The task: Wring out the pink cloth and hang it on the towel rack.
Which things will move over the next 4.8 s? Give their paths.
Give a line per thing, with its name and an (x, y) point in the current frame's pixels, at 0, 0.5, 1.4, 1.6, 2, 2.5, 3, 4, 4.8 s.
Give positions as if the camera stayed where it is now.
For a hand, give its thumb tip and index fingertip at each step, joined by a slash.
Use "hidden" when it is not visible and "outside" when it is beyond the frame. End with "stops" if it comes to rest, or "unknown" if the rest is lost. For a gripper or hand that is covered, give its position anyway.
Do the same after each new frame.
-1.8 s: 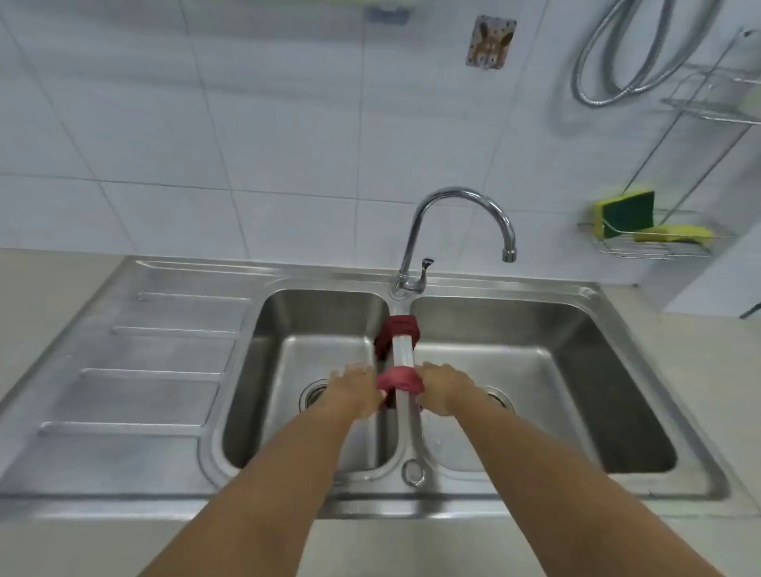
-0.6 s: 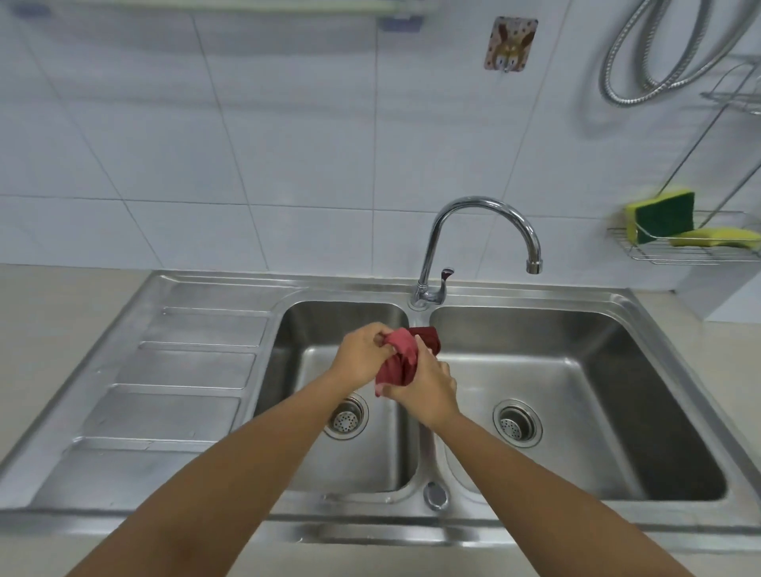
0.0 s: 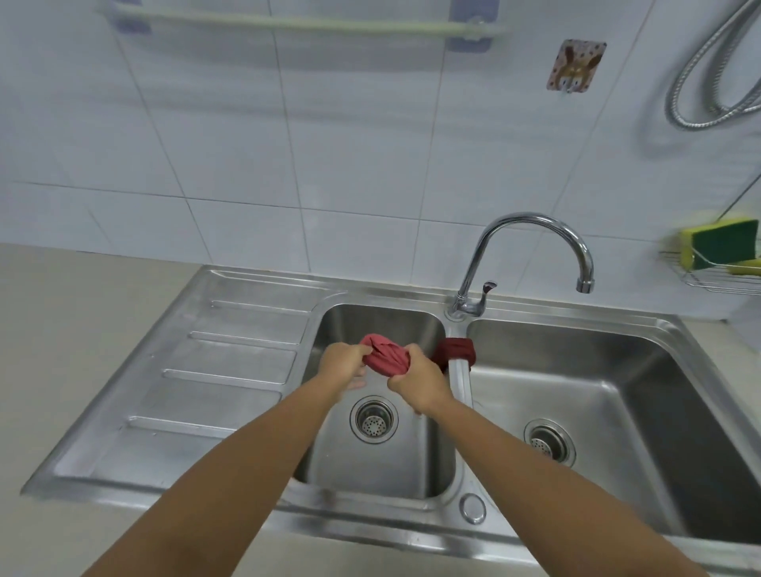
pink cloth: (385, 356) (401, 375) (386, 391) (385, 382) (407, 386) (407, 372) (396, 391) (388, 388) (381, 374)
left hand: (370, 350)/(367, 356) (370, 392)/(371, 338) (382, 394)/(360, 403) (375, 389)/(362, 390) (376, 387)/(377, 349) (378, 366)/(383, 359) (392, 400)/(373, 408) (383, 386)/(361, 393) (377, 380)/(372, 365)
right hand: (392, 381)/(398, 363) (388, 379)/(396, 383) (393, 398)/(401, 396) (393, 402)/(396, 387) (384, 390)/(391, 392) (390, 401)/(399, 392) (404, 386)/(410, 388) (398, 388)/(406, 380) (395, 367)/(386, 362)

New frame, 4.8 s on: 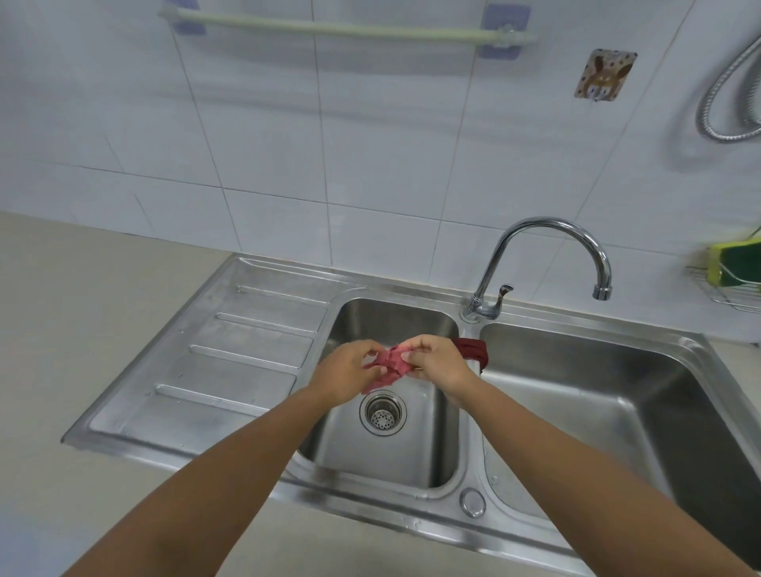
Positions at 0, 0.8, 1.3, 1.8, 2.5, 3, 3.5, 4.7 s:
pink cloth: (392, 364) (393, 377) (378, 362) (361, 370) (297, 305) (149, 130) (215, 259) (211, 246)
left hand: (388, 369)/(385, 355) (361, 347)/(361, 345) (329, 322)/(339, 324) (300, 330)/(315, 329) (209, 279)/(223, 284) outside (96, 211)/(127, 214) (74, 204)/(101, 200)
right hand: (406, 358)/(398, 352) (422, 343)/(415, 348) (436, 346)/(429, 343) (395, 320)/(388, 332) (339, 265)/(337, 268) (243, 49)/(219, 13) (291, 197)/(274, 207) (301, 195)/(282, 194)

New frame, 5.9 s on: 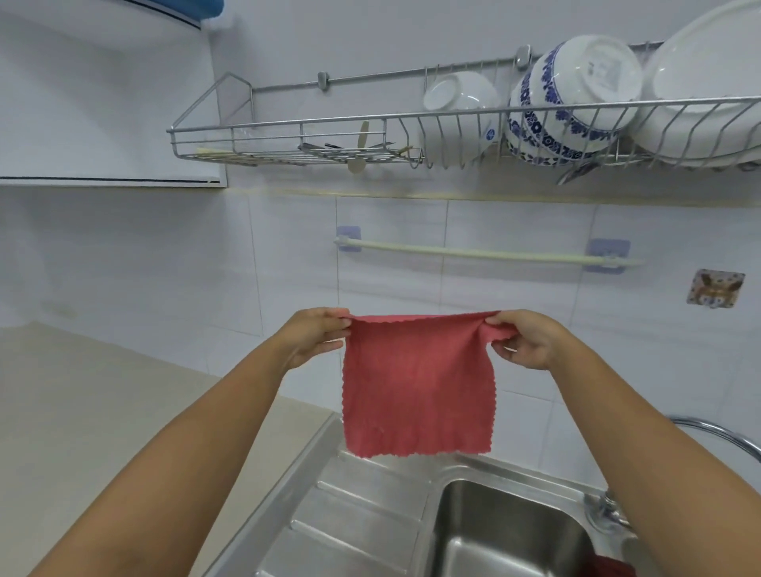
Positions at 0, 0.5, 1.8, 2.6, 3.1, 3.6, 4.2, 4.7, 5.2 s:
pink cloth: (419, 383) (441, 296) (447, 301) (447, 292) (447, 286) (444, 284) (426, 283) (418, 280) (418, 281)
left hand: (348, 325)/(351, 316) (393, 238)/(385, 226) (400, 240)/(390, 241) (396, 242)/(391, 236) (391, 250)/(382, 234) (394, 258)/(384, 238) (375, 259)/(367, 234) (369, 261)/(360, 232) (372, 265)/(362, 235)
right hand: (485, 326)/(488, 321) (503, 239)/(510, 232) (498, 249)/(509, 249) (501, 244)/(507, 250) (497, 246)/(495, 254) (483, 259)/(490, 247) (463, 262)/(478, 245) (453, 261)/(469, 244) (448, 263)/(467, 242)

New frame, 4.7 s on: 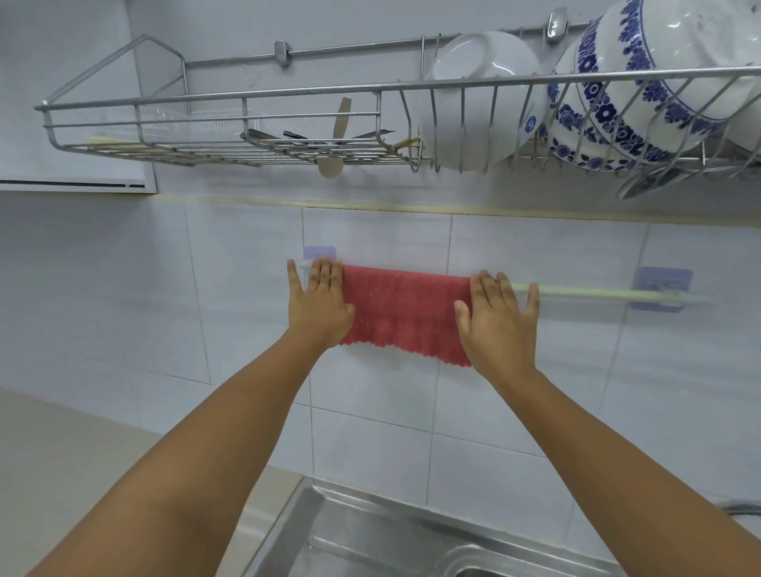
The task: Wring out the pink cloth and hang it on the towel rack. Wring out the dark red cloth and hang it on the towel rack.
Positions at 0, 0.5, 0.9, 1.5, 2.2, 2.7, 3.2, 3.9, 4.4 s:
pink cloth: (404, 310) (404, 312) (402, 311) (402, 310) (383, 297) stops
left hand: (347, 297)/(333, 257) (351, 302)/(336, 262) (346, 299)/(333, 259) (345, 302)/(335, 262) (409, 462)/(396, 420) outside/(524, 568) outside outside outside
right hand: (463, 300)/(479, 274) (455, 302)/(477, 272) (455, 300)/(479, 271) (449, 307)/(468, 276) (501, 510)/(505, 470) outside outside outside outside

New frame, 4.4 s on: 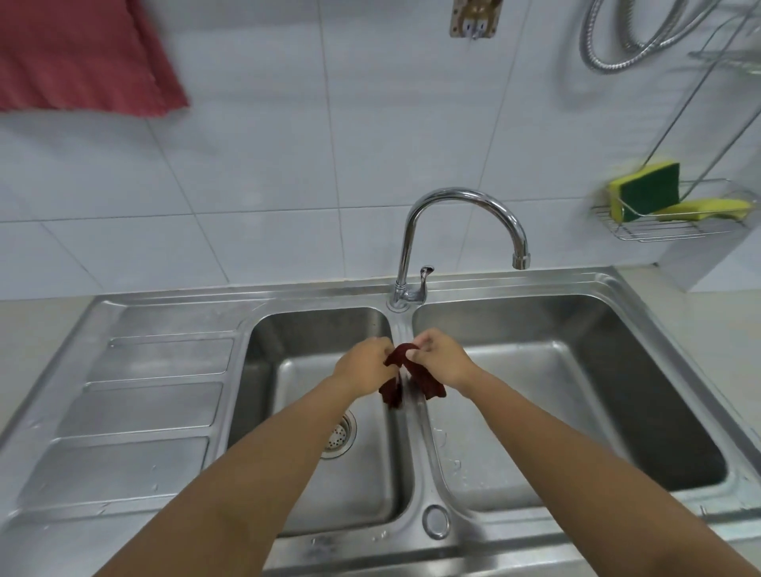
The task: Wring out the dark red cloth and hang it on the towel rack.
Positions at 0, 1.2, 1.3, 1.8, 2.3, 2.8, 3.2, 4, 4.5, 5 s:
dark red cloth: (409, 363) (292, 311) (290, 316) (309, 333) (312, 343) (322, 349) (309, 352) (308, 351) (312, 365) (320, 355)
left hand: (395, 366)/(390, 358) (248, 327)/(248, 326) (237, 332)/(234, 329) (260, 359)/(255, 313) (283, 363)/(273, 348) (294, 366)/(279, 375) (277, 368)/(268, 362) (262, 369)/(267, 352) (279, 388)/(256, 398) (300, 395)/(281, 396)
right hand: (410, 351)/(414, 348) (290, 345)/(295, 329) (283, 350)/(284, 341) (273, 367)/(275, 366) (305, 356)/(306, 352) (308, 354)/(320, 352) (306, 365)/(303, 350) (272, 394)/(290, 380) (301, 382)/(313, 378) (303, 362)/(308, 352)

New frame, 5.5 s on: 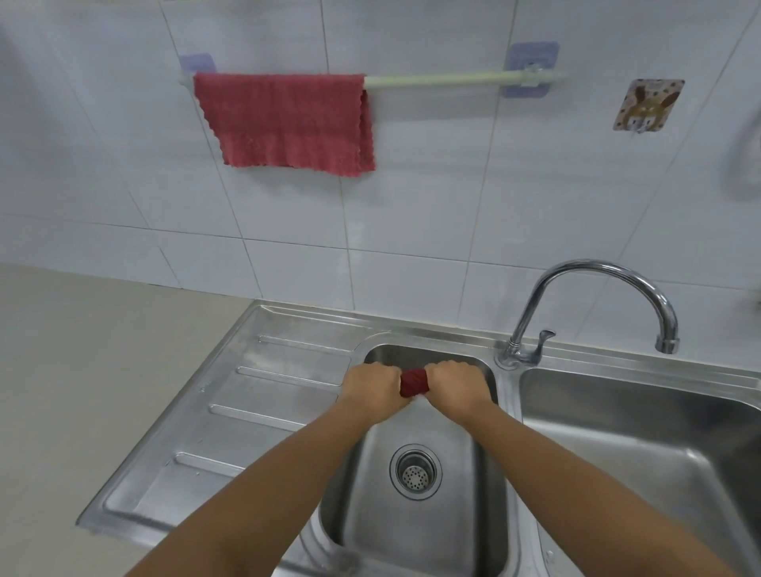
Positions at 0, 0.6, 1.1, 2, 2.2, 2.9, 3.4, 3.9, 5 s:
dark red cloth: (414, 382) (408, 381) (409, 401) (392, 418) (394, 422) (385, 400) (390, 370) (349, 381) (241, 336)
left hand: (410, 393)/(388, 389) (408, 393)/(380, 382) (399, 383)/(397, 375) (373, 364)/(365, 361) (365, 344)/(358, 346) (384, 310)/(387, 306) (332, 295)/(337, 294) (274, 339)/(284, 326) (136, 260)/(151, 263)
right hand: (425, 384)/(433, 386) (414, 408)/(417, 376) (413, 376)/(411, 366) (444, 359)/(429, 358) (452, 363)/(439, 362) (401, 361)/(411, 355) (425, 344)/(429, 346) (373, 327)/(378, 324) (300, 254)/(299, 261)

